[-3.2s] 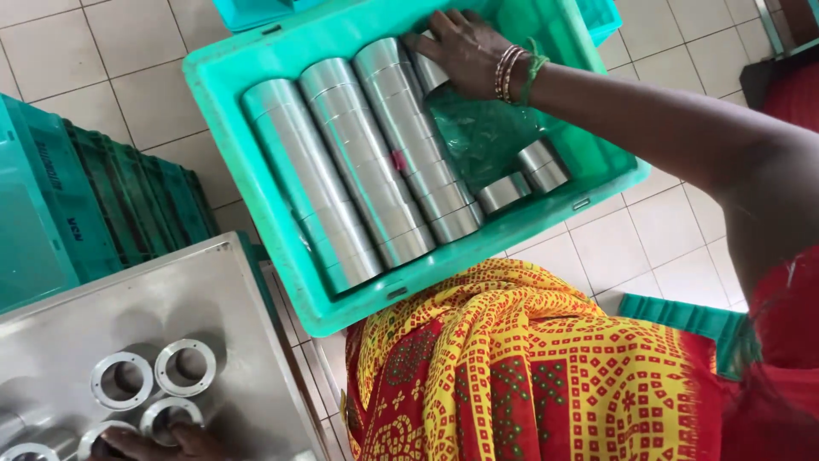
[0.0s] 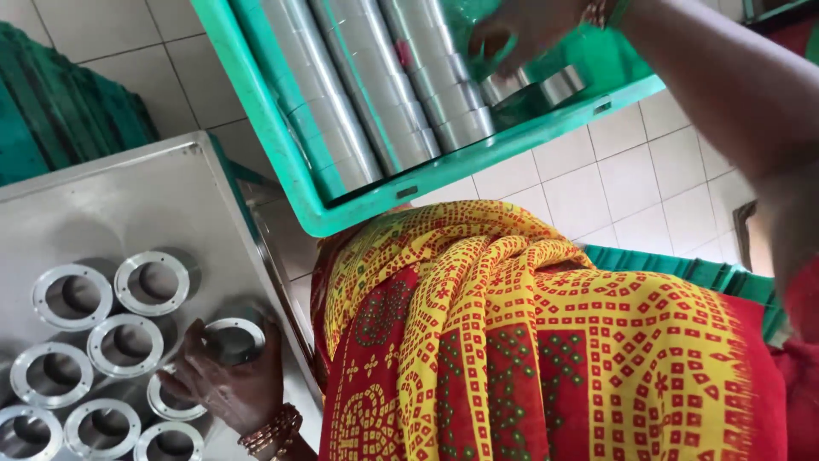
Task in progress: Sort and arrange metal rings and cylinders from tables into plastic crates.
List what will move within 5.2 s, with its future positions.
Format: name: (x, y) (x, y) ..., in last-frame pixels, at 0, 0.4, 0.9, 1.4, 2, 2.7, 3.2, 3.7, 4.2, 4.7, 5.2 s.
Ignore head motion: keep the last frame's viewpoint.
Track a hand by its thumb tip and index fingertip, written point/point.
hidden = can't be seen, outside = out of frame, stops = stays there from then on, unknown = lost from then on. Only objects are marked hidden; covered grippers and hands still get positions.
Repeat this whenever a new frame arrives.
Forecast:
machined metal ring: (505, 85) (502, 65) (518, 57) (306, 218) (184, 460) outside outside outside outside outside outside
machined metal ring: (561, 86) (561, 86) (535, 85) (339, 225) hidden hidden hidden hidden hidden hidden hidden
machined metal ring: (233, 343) (202, 352) (152, 371) (152, 317) hidden hidden hidden hidden hidden hidden hidden
left hand: (270, 320)/(199, 323) (235, 330)/(162, 348) (195, 350)/(107, 360) (194, 308)/(99, 288) outside outside outside outside outside outside outside
right hand: (484, 77)/(469, 40) (496, 94)/(483, 66) (535, 95)/(487, 62) (403, 210)/(315, 127) (252, 392)/(199, 431) (209, 459)/(194, 450) outside outside/(163, 459) outside/(178, 459) outside outside

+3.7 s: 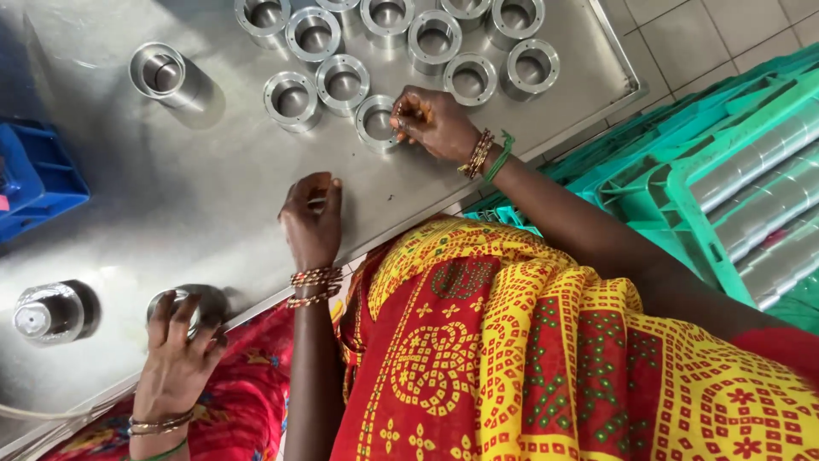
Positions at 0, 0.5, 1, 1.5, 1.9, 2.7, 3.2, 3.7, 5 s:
machined metal ring: (380, 122) (380, 122) (380, 122) (351, 145) (358, 145) (167, 311) (137, 356) stops
machined metal ring: (342, 82) (342, 82) (342, 82) (342, 82) (342, 82) (342, 82) (342, 82) (344, 130) (157, 325)
left hand: (335, 179)/(325, 175) (311, 183)/(307, 180) (319, 185)/(315, 182) (374, 172)/(364, 151) (390, 172)/(385, 156) (163, 319)/(152, 327) (243, 228)/(231, 220) (383, 160)/(370, 140) (215, 262)/(200, 260)
right hand: (392, 122)/(396, 119) (402, 139)/(405, 131) (365, 123)/(369, 119) (389, 110)/(394, 107) (380, 116)/(387, 111) (345, 104)/(359, 99) (340, 105)/(343, 94) (345, 95)/(362, 89) (317, 162)/(327, 155)

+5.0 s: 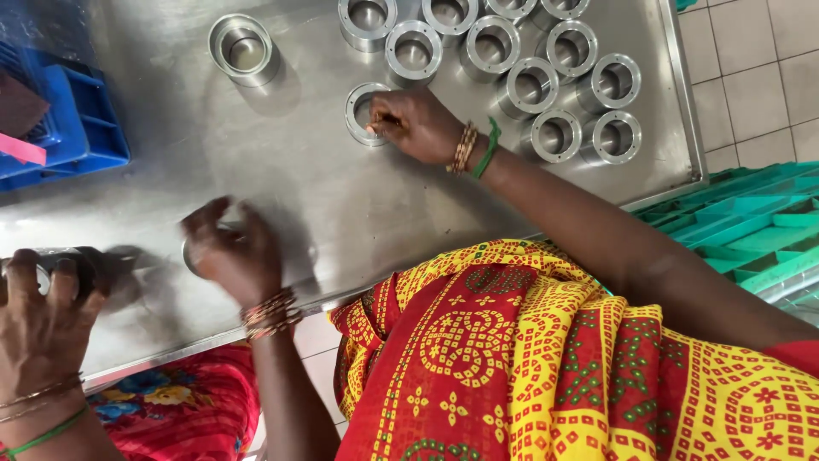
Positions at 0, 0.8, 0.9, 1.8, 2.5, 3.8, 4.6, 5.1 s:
machined metal ring: (211, 246) (238, 284) stops
machined metal ring: (371, 113) (372, 165) (345, 186) (251, 231) (245, 270) stops
machined metal ring: (413, 51) (413, 51) (413, 51) (413, 51) (451, 72) (295, 197) (277, 190) (264, 239)
machined metal ring: (367, 15) (367, 15) (367, 15) (367, 15) (367, 15) (367, 15) (367, 15) (406, 80)
left hand: (245, 207)/(230, 202) (376, 181)/(371, 171) (329, 184)/(340, 189) (233, 232)/(213, 230) (454, 131)/(439, 94) (269, 206)/(230, 188) (272, 195)/(251, 184) (413, 131)/(398, 96)
right hand: (370, 125)/(382, 120) (413, 85)/(414, 86) (427, 76)/(431, 77) (415, 78)/(427, 78) (442, 52)/(453, 50) (401, 30)/(413, 32) (371, 64)/(385, 66) (398, 42)/(411, 39)

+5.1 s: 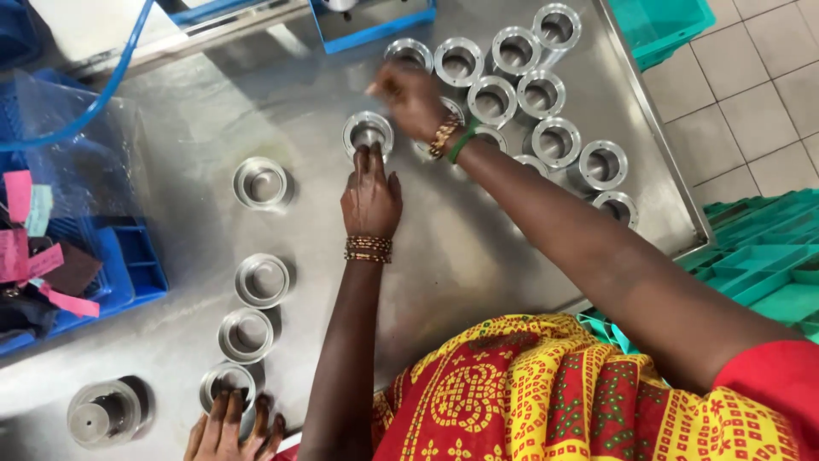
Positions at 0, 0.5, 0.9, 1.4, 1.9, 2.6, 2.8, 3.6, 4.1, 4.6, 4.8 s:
machined metal ring: (369, 134) (345, 239) (287, 243) (271, 261) (281, 255) stops
machined metal cylinder: (260, 183) (260, 183) (233, 203) (222, 227) (236, 212) stops
machined metal ring: (408, 59) (368, 141) (383, 191) (376, 177) (376, 177) (376, 177) (389, 168) (344, 187) (286, 198) (292, 200) (292, 200)
machined metal ring: (458, 61) (458, 61) (458, 61) (458, 61) (458, 61) (458, 61) (458, 61) (412, 85) (409, 97) stops
left hand: (391, 173)/(374, 143) (354, 204)/(332, 197) (299, 223)/(253, 178) (265, 251)/(229, 220) (270, 249)/(236, 220) (330, 229)/(310, 207) (393, 203)/(379, 178) (327, 188)/(309, 169) (274, 210)/(209, 192) stops
right hand: (368, 97)/(379, 92) (380, 138)/(389, 133) (397, 188)/(401, 184) (392, 179)/(397, 175) (363, 172)/(369, 170) (391, 135)/(399, 137) (389, 136)/(398, 137) (421, 88)/(427, 87) (391, 77)/(395, 77) (422, 64)/(425, 70) (427, 67)/(429, 72)

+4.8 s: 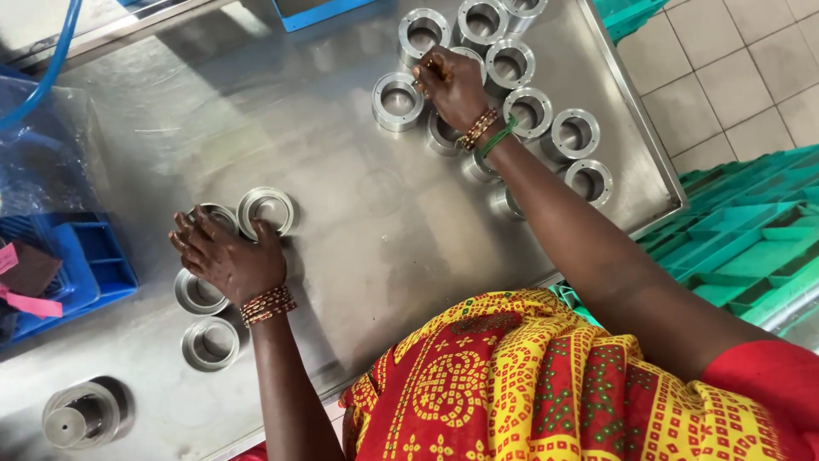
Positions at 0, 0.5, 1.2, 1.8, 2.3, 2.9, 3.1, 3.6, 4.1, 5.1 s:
machined metal ring: (398, 99) (403, 114) (377, 265) (299, 247) (295, 254) stops
machined metal ring: (424, 33) (430, 52) (402, 166) (390, 187) (390, 187) (390, 187) (390, 187) (393, 195) (365, 210) (342, 275)
machined metal ring: hidden hidden (452, 165) (452, 165) (452, 165) (452, 165) (452, 165) (460, 138) (450, 129) (468, 136)
left hand: (257, 221)/(194, 206) (427, 154)/(411, 117) (370, 254)/(357, 234) (285, 249)/(267, 207) (277, 243)/(267, 204) (326, 226)/(317, 193) (368, 217)/(366, 195) (386, 186)/(381, 195) (342, 206)/(333, 186) (459, 173)/(458, 146)
right hand: (415, 68)/(418, 73) (420, 60)/(426, 62) (403, 184)/(405, 175) (412, 155)/(416, 153) (412, 186)/(412, 181) (367, 170)/(374, 168) (364, 173)/(369, 169) (465, 134)/(467, 131) (453, 131)/(460, 132) (493, 113)/(497, 111)

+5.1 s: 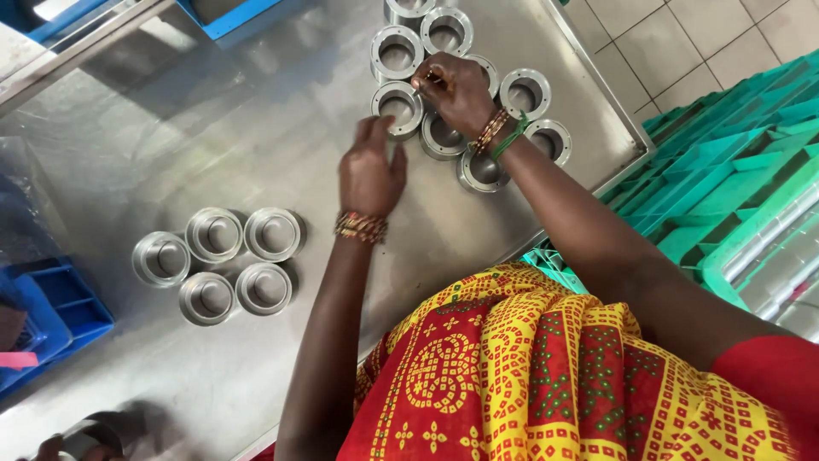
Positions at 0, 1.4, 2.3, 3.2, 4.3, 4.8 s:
machined metal ring: (397, 109) (296, 203) (305, 218) (256, 223) (287, 317) (287, 317)
machined metal ring: (397, 53) (397, 53) (401, 82) (320, 201) (256, 295) (250, 302)
left hand: (393, 146)/(385, 119) (290, 215)/(259, 200) (418, 127)/(411, 91) (319, 204)/(284, 172) (244, 287)/(182, 266) (244, 295)/(179, 276)
right hand: (415, 80)/(420, 78) (375, 66)/(382, 63) (402, 51)/(410, 51) (395, 150)/(399, 138) (428, 158)/(426, 151) (429, 173)/(431, 161)

